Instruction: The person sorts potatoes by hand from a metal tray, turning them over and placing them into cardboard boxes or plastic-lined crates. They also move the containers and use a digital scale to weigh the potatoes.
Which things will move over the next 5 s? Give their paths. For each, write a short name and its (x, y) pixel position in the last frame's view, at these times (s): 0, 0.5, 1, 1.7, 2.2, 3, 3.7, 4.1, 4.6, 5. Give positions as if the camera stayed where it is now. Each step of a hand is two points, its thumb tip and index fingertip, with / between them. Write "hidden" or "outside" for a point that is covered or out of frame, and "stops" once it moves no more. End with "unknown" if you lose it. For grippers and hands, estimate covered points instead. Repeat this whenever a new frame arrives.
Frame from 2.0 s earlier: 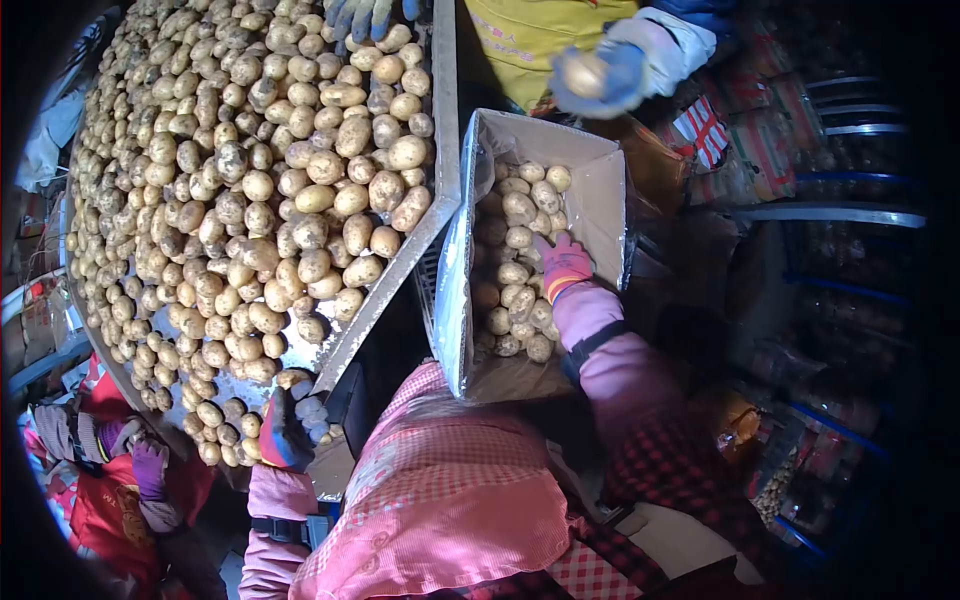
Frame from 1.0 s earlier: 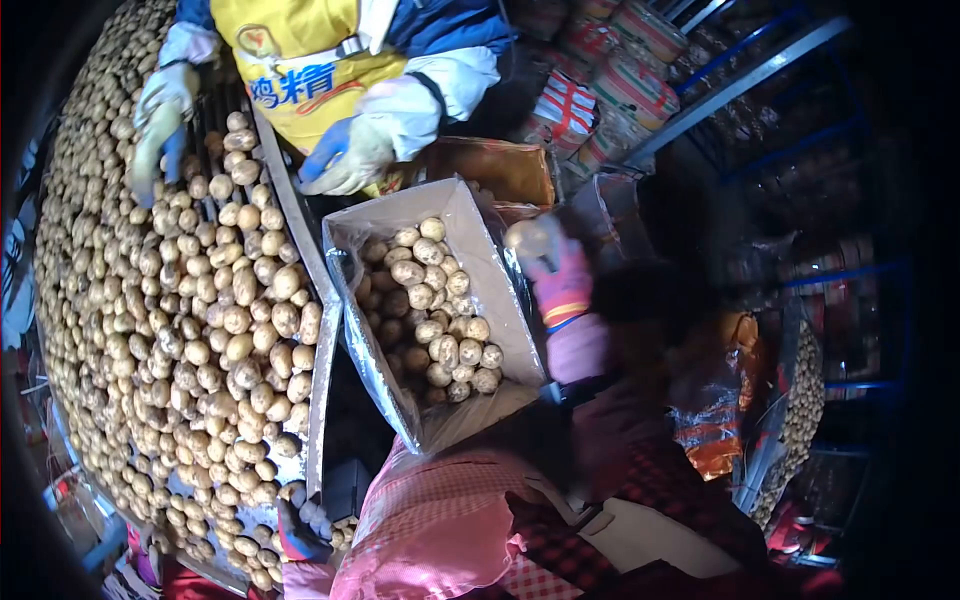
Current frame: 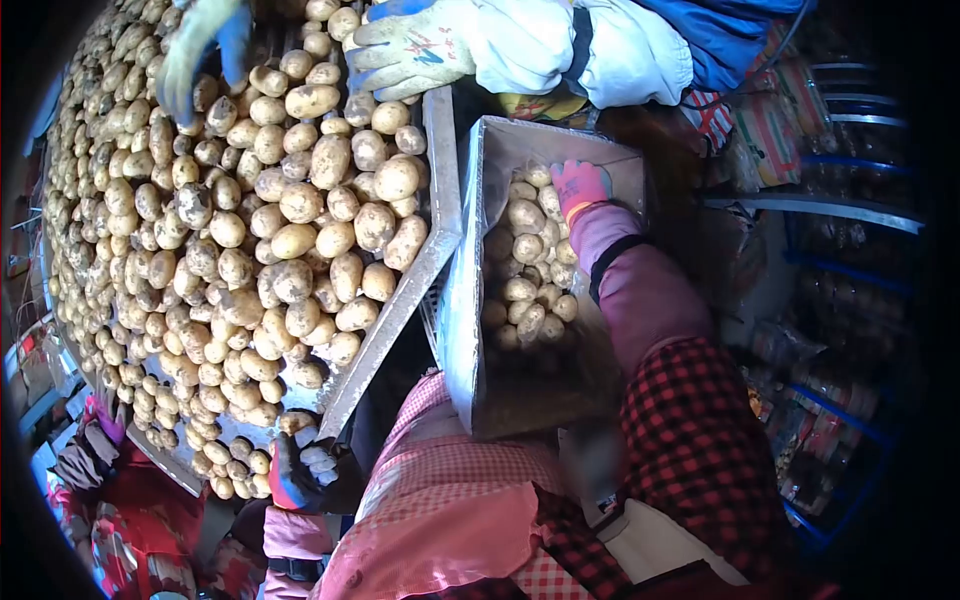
left hand: (274, 434)/(308, 431) (276, 434)/(309, 431) (279, 439)/(309, 437) (280, 445)/(312, 437) (278, 440)/(311, 434) (278, 447)/(305, 453) (288, 513)/(309, 489) (295, 546)/(308, 522) (286, 545)/(298, 523) (294, 544)/(306, 523)
right hand: (563, 181)/(559, 173) (563, 188)/(562, 178) (639, 291)/(617, 270) (580, 370)/(608, 315) (527, 221)/(539, 194) (545, 360)/(544, 339) (494, 427)/(488, 397) (459, 414)/(467, 390) (339, 380)/(305, 333) (301, 325)/(289, 269)

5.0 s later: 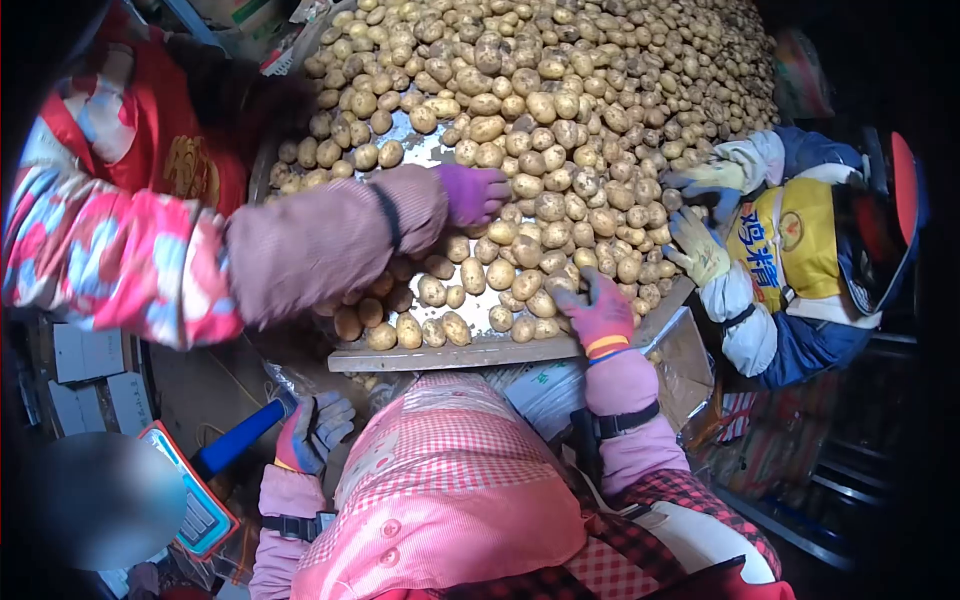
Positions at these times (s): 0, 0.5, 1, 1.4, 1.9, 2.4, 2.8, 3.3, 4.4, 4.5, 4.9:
speckled yellow potato: (561, 286) (476, 337) (469, 402) (456, 404) (441, 407) (402, 410) (409, 432) (462, 354) hidden hidden hidden
left hand: (303, 396)/(333, 394) (433, 343)/(465, 330) (453, 377)/(493, 397) (459, 417)/(483, 445) (417, 376)/(473, 435) (381, 383)/(438, 408) (392, 414)/(437, 431) (373, 385)/(413, 414) (391, 338)/(423, 371) stops
right hand: (566, 297)/(588, 269) (472, 364)/(488, 316) (456, 431)/(471, 378) (451, 421)/(464, 391) (489, 407)/(519, 367) (432, 428)/(454, 365) (399, 452)/(405, 405) (457, 351)/(464, 333) (573, 297)/(581, 276) (566, 286)/(580, 261) (517, 279)/(533, 233)

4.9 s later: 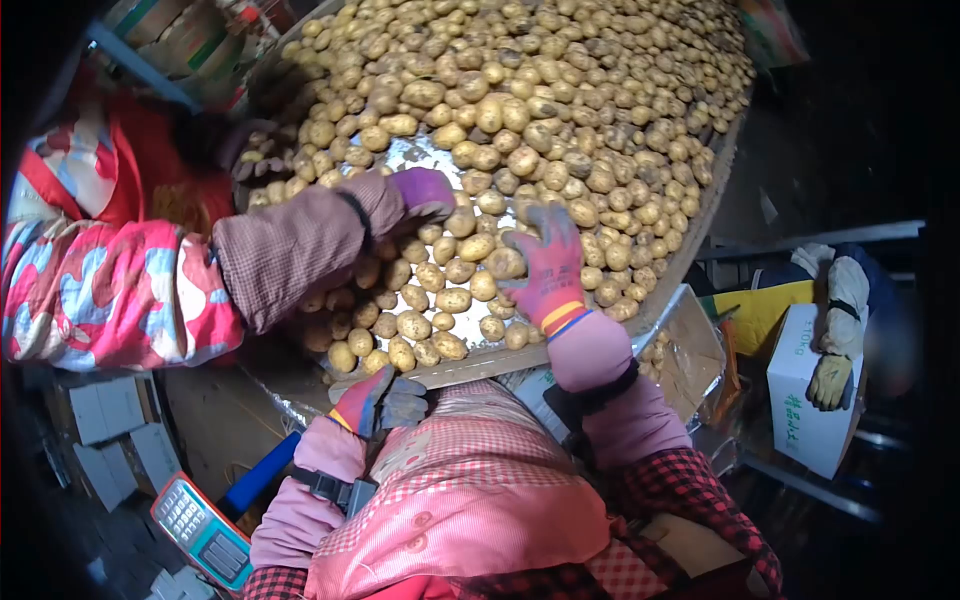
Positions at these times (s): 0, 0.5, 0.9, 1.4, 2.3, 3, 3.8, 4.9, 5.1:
oval yellow potato: (507, 264) (616, 365) (639, 409) (656, 412) hidden hidden hidden hidden hidden
left hand: (385, 366)/(420, 391) (462, 362)/(462, 324) (480, 392)/(500, 362) (487, 390)/(513, 346) (427, 383)/(432, 350) (386, 408)/(388, 377) (369, 400)/(376, 381) (470, 165)/(476, 156) (472, 190)/(472, 179)
right hand: (499, 286)/(508, 236) (595, 384)/(631, 342) (618, 418)/(654, 391) (637, 425)/(678, 396) (670, 368)/(691, 350) (456, 183)/(464, 135) (512, 338)/(525, 291) (519, 333)/(533, 292) (522, 335)/(535, 294)

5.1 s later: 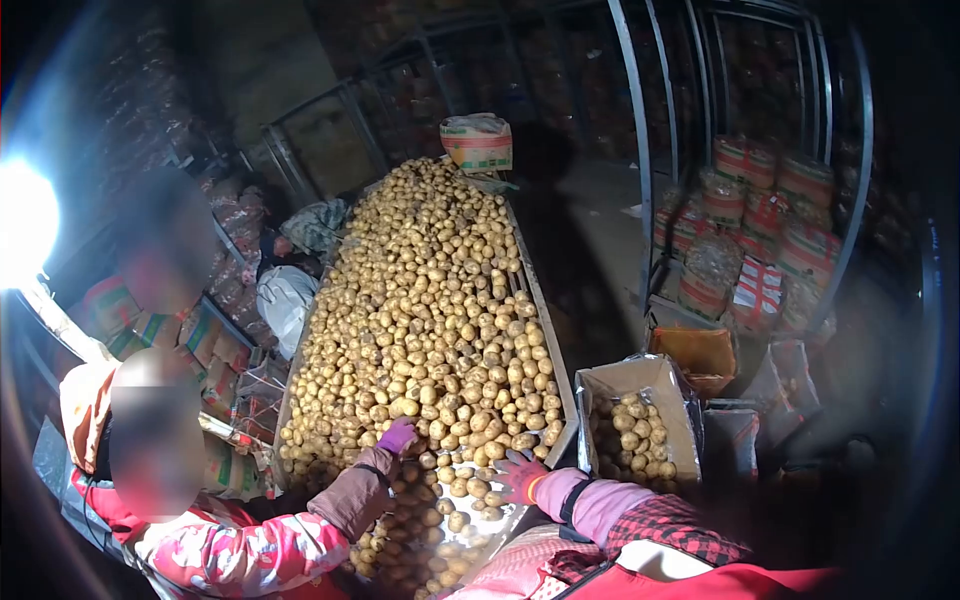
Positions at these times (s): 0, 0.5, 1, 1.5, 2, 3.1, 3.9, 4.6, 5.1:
left hand: (418, 459)/(415, 455) (451, 592)/(457, 588) (447, 592)/(458, 588) (448, 591)/(456, 587) (335, 534)/(327, 522) (449, 590)/(457, 587) (454, 499)/(457, 487) (429, 563)/(448, 561) (451, 576)/(467, 576)
right hand: (501, 499)/(490, 476) (510, 501)/(495, 478) (509, 500)/(494, 479) (507, 499)/(494, 478) (508, 499)/(494, 479) (502, 513)/(485, 486) (527, 506)/(523, 484) (535, 513)/(529, 488) (539, 515)/(529, 491)

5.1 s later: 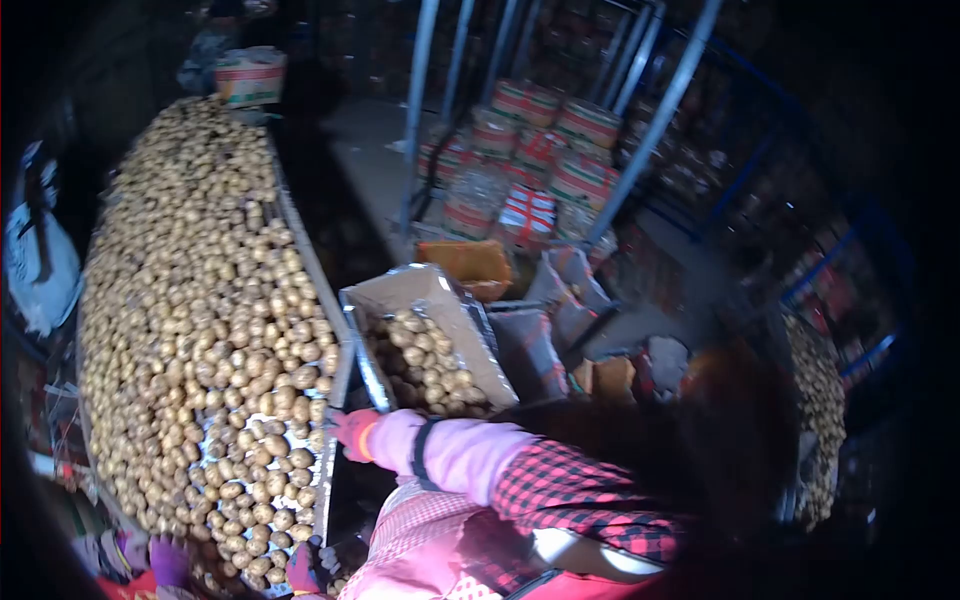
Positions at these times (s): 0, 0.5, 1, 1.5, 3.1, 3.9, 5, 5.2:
left hand: (304, 548)/(319, 542) (248, 525)/(246, 509) (309, 491)/(283, 476) (319, 488)/(297, 478) (312, 489)/(286, 476) (347, 526)/(335, 514) (347, 532)/(333, 517) (348, 535)/(336, 521)
right hand: (351, 451)/(331, 429) (350, 448)/(330, 432) (400, 442)/(390, 429) (498, 395)/(497, 384) (496, 364)/(488, 351) (379, 409)/(371, 407) (383, 417)/(371, 410) (385, 421)/(374, 409)

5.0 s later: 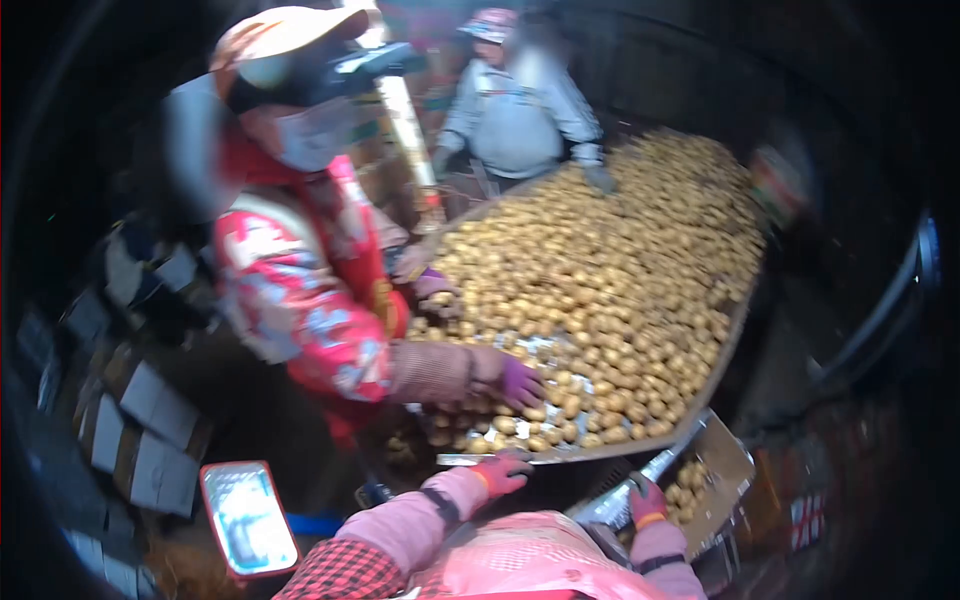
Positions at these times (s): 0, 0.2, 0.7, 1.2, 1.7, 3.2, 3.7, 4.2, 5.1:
left hand: (522, 483)/(531, 469) (521, 484)/(530, 472) (524, 485)/(532, 469) (523, 487)/(532, 472) (535, 469)/(545, 453) (502, 485)/(509, 465) (495, 482)/(501, 469) stops
right hand: (630, 487)/(632, 476) (629, 491)/(634, 478) (625, 495)/(631, 481) (622, 497)/(629, 483) (634, 517)/(647, 501) (590, 354)/(587, 313) (651, 368)/(646, 339) (620, 462)/(629, 424) (617, 507)/(623, 485)

